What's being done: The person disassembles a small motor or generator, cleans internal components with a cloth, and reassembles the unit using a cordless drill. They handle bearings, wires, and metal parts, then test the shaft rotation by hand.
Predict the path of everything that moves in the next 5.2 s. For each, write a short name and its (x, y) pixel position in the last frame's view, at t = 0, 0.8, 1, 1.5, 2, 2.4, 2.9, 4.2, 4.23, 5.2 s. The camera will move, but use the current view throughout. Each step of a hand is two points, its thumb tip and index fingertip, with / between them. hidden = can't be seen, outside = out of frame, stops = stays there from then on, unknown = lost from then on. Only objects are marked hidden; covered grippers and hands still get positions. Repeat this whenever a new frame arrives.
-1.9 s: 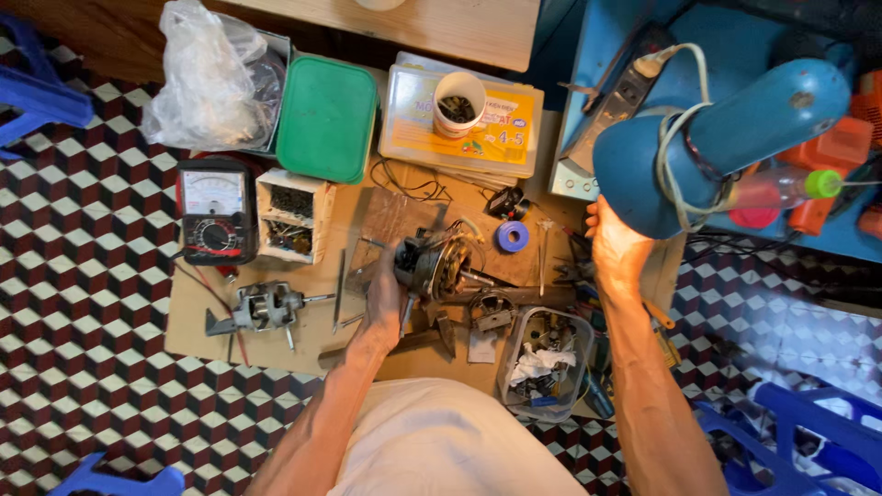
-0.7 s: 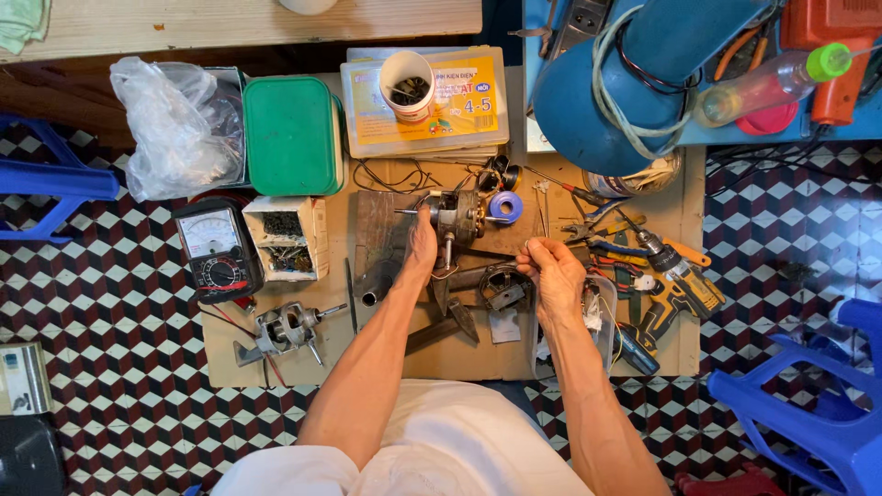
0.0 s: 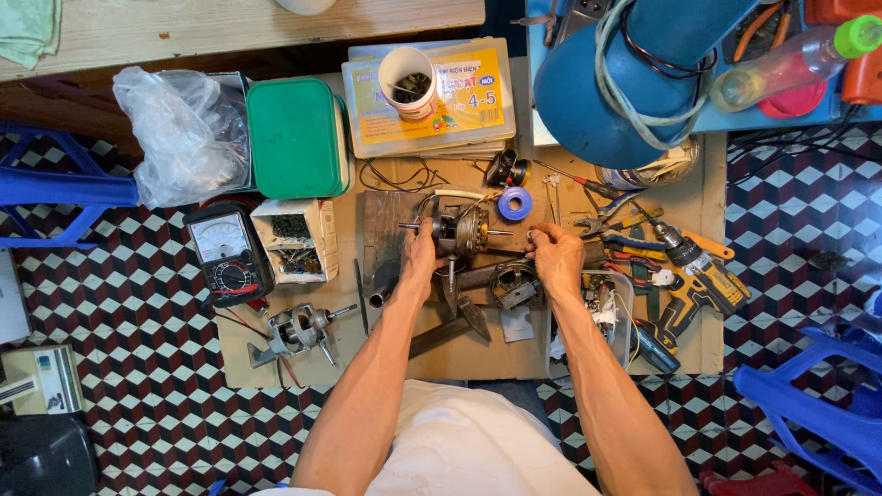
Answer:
small pale washer: hidden (542, 222) (546, 181) (530, 233) (525, 238) (520, 239) hidden hidden hidden hidden
left hand: (427, 218)/(412, 223) (422, 210)/(417, 209) (424, 206)/(420, 208) (435, 255)/(421, 238) (452, 278)/(437, 257) (450, 299)/(437, 276) (474, 295)/(467, 271) (610, 209)/(609, 162) (606, 208)/(604, 164) (462, 112)/(400, 76)
right hand: (536, 231)/(530, 229) (547, 222)/(543, 215) (554, 182)/(554, 172) (538, 228)/(533, 228) (529, 235)/(529, 234) (530, 235)/(529, 232) (562, 239)/(564, 229) outside outside (618, 273)/(617, 248)

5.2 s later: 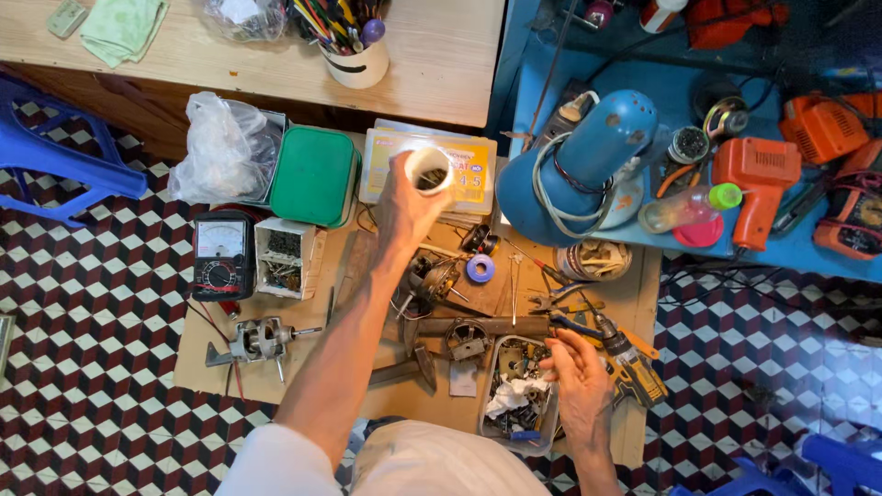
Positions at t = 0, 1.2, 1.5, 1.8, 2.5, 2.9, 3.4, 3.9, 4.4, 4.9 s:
white and red plastic cup of small parts: (429, 172) (533, 337) (535, 334) (536, 329) (534, 314) (541, 318) (558, 350) (531, 358) (501, 353) (501, 353)
small dark red washer: hidden hidden hidden (499, 318) (497, 309) (499, 312) (505, 292) (492, 294) (509, 296) (504, 290)
left hand: (455, 188)/(414, 152) (500, 279)/(543, 280) (499, 279)/(542, 277) (495, 267)/(539, 269) (487, 253)/(537, 256) (483, 255)/(530, 257) (483, 256)/(523, 257) (466, 257)/(509, 257) (467, 256)/(525, 255) (460, 249)/(523, 248)
right hand: (557, 347)/(561, 328) (526, 364)/(552, 317) (525, 362)/(553, 313) (518, 357)/(552, 310) (509, 339)/(558, 300) (510, 337)/(555, 310) (529, 359)/(574, 336) (507, 366)/(547, 345) (505, 334)/(517, 318) (491, 316)/(497, 308)

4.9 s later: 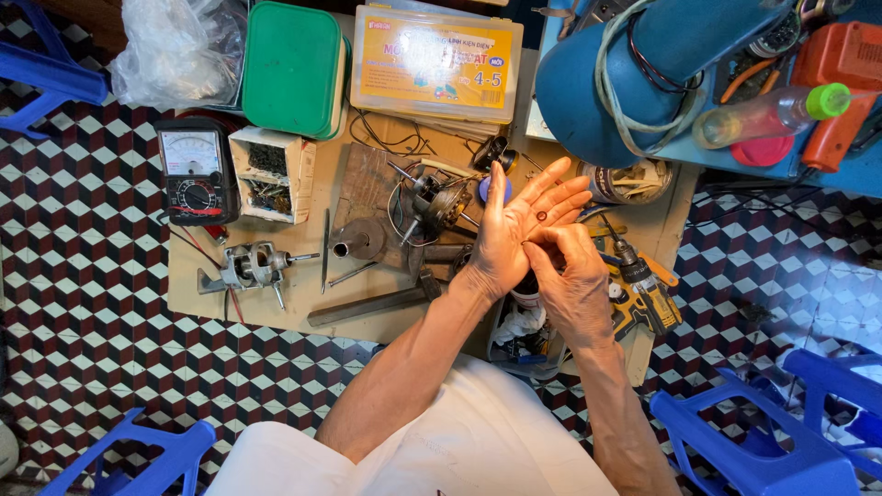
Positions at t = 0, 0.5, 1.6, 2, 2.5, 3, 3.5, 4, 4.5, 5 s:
left hand: (490, 164)/(568, 160) (485, 156)/(565, 152) (500, 189)/(546, 179) (477, 203)/(496, 196) (529, 155)/(524, 144) (550, 121)/(520, 120) (543, 142)/(539, 141) (557, 138)/(565, 136) (550, 152)/(551, 147) (540, 181)/(537, 171)
right hand: (528, 248)/(535, 237) (535, 247)/(543, 239) (537, 249)/(543, 238) (545, 273)/(545, 265) (576, 214)/(579, 210) (574, 143)/(578, 139) (567, 157)/(572, 137) (586, 141)/(590, 129) (579, 140)/(579, 128) (578, 171)/(578, 165)

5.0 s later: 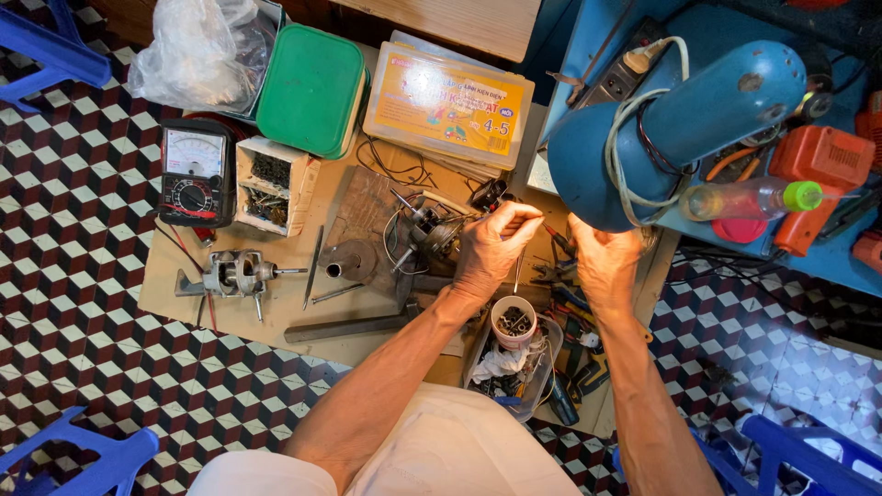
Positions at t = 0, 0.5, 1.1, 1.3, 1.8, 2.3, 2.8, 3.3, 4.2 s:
left hand: (538, 222)/(536, 212) (510, 300)/(509, 292) (508, 313)/(513, 279) (508, 317)/(514, 285) (512, 308)/(508, 272) (510, 305)/(503, 267) (530, 266)/(523, 226) (535, 244)/(530, 197) (511, 261)/(509, 256)
right hand: (574, 216)/(574, 210) (542, 300)/(537, 294) (529, 319)/(528, 312) (530, 317)/(530, 314) (525, 311)/(528, 304) (522, 311)/(526, 303) (552, 270)/(555, 254) (556, 248)/(555, 236) (583, 288)/(582, 282)

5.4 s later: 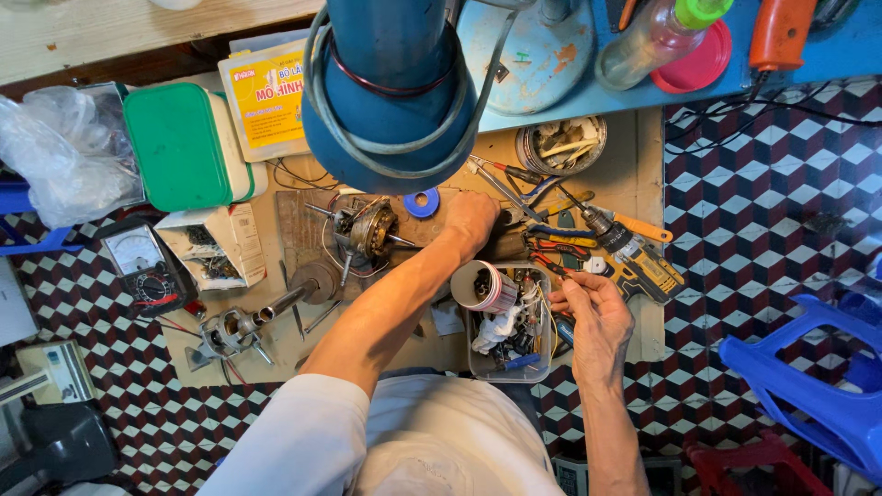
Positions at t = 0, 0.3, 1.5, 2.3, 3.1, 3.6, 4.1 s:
crumpled white cloth: (496, 328) (496, 328) (496, 328) (496, 328) (496, 328) (494, 332) (512, 365)
left hand: (481, 217)/(486, 217) (488, 203)/(490, 200) (339, 223)/(320, 218) (364, 248)/(314, 222) (428, 327)/(438, 325) (411, 314)/(418, 319) (360, 293)/(366, 287)
right hand: (571, 284)/(570, 277) (570, 297)/(571, 289) (425, 266)/(429, 268) (427, 264)/(433, 266) (450, 333)/(460, 315) (508, 329)/(530, 320) (527, 373)/(530, 361)

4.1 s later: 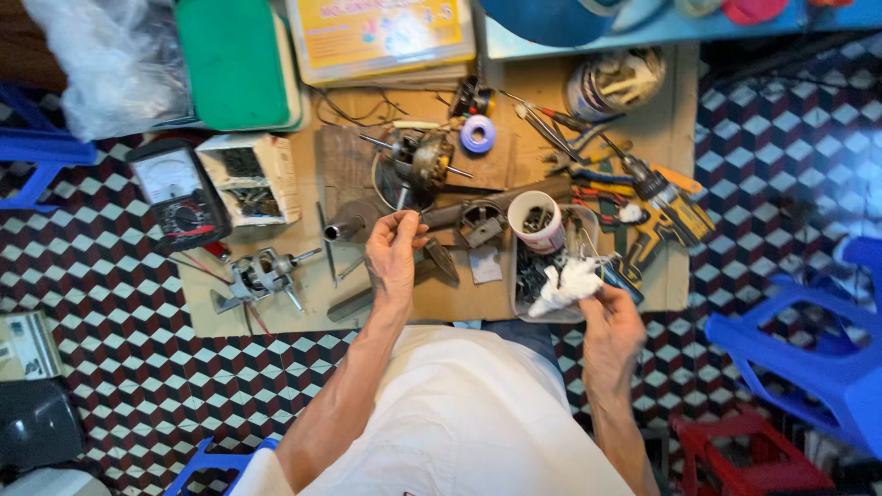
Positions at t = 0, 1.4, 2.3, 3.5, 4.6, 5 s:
fan motor with copper windings: (420, 158) (437, 174) stops
crumpled white cloth: (566, 285) (464, 194) (456, 200) stops
left hand: (414, 216)/(415, 214) (384, 151)/(390, 158) stops
right hand: (583, 290)/(584, 281) (466, 169)/(468, 160) (452, 168)/(454, 170) stops

